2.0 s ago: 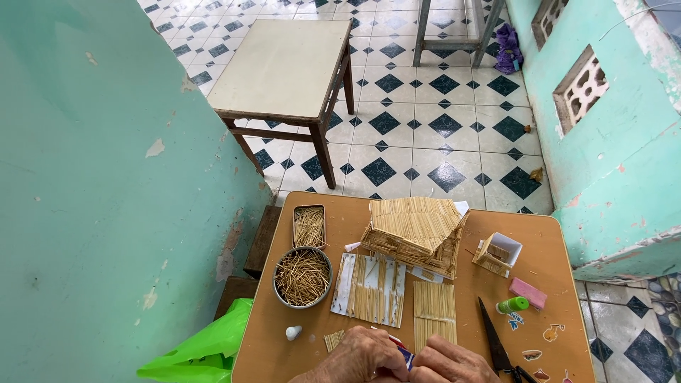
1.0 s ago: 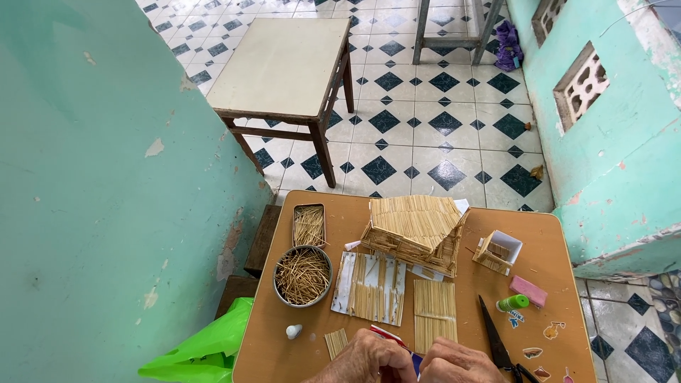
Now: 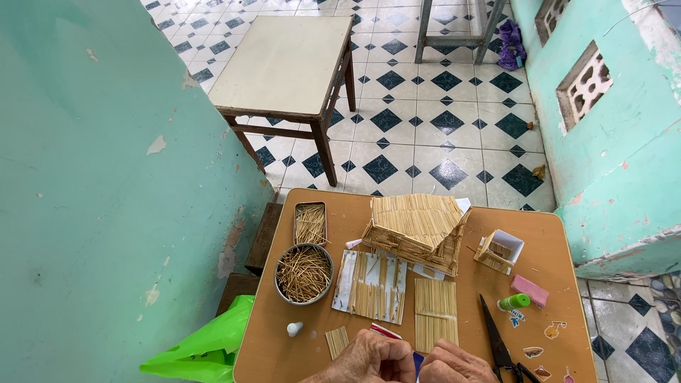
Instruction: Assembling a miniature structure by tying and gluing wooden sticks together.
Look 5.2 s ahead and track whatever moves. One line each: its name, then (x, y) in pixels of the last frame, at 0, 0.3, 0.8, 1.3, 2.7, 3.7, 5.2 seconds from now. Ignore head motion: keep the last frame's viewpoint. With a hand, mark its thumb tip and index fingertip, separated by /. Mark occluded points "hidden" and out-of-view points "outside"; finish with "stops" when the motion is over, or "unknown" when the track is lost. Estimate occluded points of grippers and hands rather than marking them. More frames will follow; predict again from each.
white paper piece: hidden hidden hidden (415, 377) (407, 372) (409, 381) (402, 372)
left hand: outside outside (438, 372)/(424, 369) (420, 378)/(411, 381) (403, 355)/(400, 356) (414, 364)/(402, 367) (395, 344)/(405, 348)
right hand: (412, 362)/outside (411, 360)/outside (422, 368)/(437, 374) (415, 372)/(422, 377) (412, 358)/(408, 343) (409, 362)/(407, 353) (407, 362)/(407, 343)

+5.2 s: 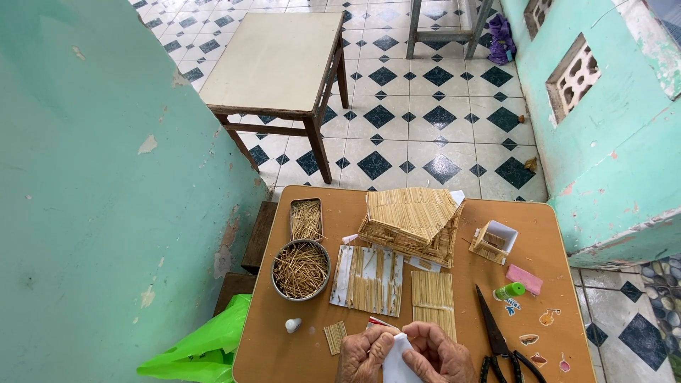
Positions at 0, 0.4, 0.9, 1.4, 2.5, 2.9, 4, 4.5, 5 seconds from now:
left hand: (391, 334)/(401, 338) (392, 348)/(397, 330) (388, 329)/(394, 334) (382, 321)/(393, 336) (397, 328)/(400, 327) (386, 317)/(399, 329) (398, 332)/(400, 331) (389, 323)/(395, 330) (395, 325)/(397, 337)
right hand: (404, 352)/(404, 333) (402, 357)/(406, 332) (401, 361)/(409, 330) (401, 358)/(407, 331) (409, 368)/(415, 337) (412, 364)/(411, 344) (418, 366)/(417, 338) (415, 369)/(415, 331) (420, 344)/(418, 327)

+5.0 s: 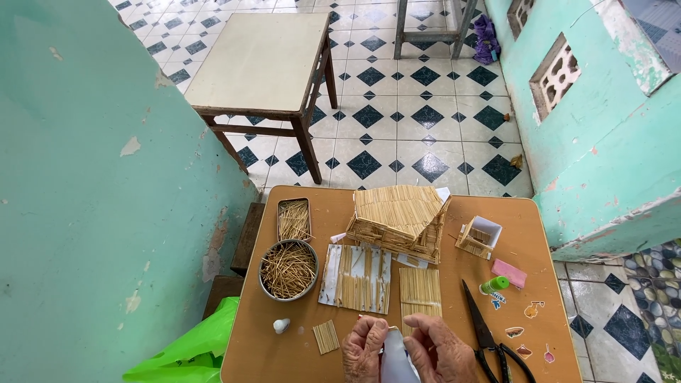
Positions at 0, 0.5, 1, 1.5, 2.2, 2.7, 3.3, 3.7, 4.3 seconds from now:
white paper piece: (395, 359) (397, 361) (400, 362) (394, 359) (363, 360) (375, 359) (391, 359) (389, 364) (330, 368)
short wooden stick: (394, 328) (396, 335) (396, 338) (429, 325) (465, 310) (460, 314) stops
long thin toothpick: (455, 353) (455, 353) (455, 353) (455, 353) (455, 353) (455, 353) hidden hidden (418, 359)
left hand: (382, 322)/(385, 334) (389, 325)/(389, 342) (390, 347)/(393, 343) (386, 341)/(388, 341) (357, 337)/(358, 336) (367, 341)/(369, 337) (382, 342)/(386, 344) (389, 341)/(388, 344) (332, 344)/(332, 347)
right hand: (406, 339)/(404, 322) (401, 337)/(398, 329) (404, 338)/(403, 330) (429, 338)/(424, 332) (471, 315)/(466, 305) (471, 318)/(467, 309) (399, 333)/(399, 339) (391, 348)/(393, 346) (427, 368)/(420, 359)

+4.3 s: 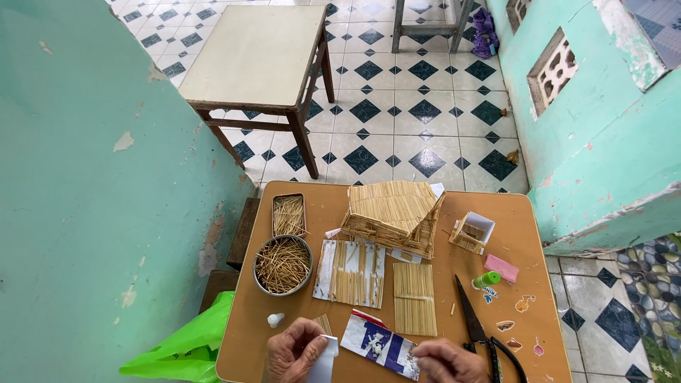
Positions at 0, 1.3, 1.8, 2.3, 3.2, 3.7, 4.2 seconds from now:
white paper piece: (323, 361) hidden (378, 361) (348, 357) (365, 353) (263, 217) (303, 219)
long thin toothpick: (411, 352) hidden hidden hidden hidden (391, 333) (398, 334)
left hand: (326, 338)/(325, 340) (383, 353)/(378, 354) (380, 348)/(376, 347) (354, 336)/(350, 336) (353, 352)/(351, 341) (247, 222)/(248, 221) (288, 206)/(297, 207)
right hand: (419, 360)/(412, 352) (408, 295)/(411, 292) (419, 294)/(420, 286) (442, 318)/(444, 306) (398, 349)/(396, 331) (405, 349)/(400, 343) (407, 349)/(401, 345)

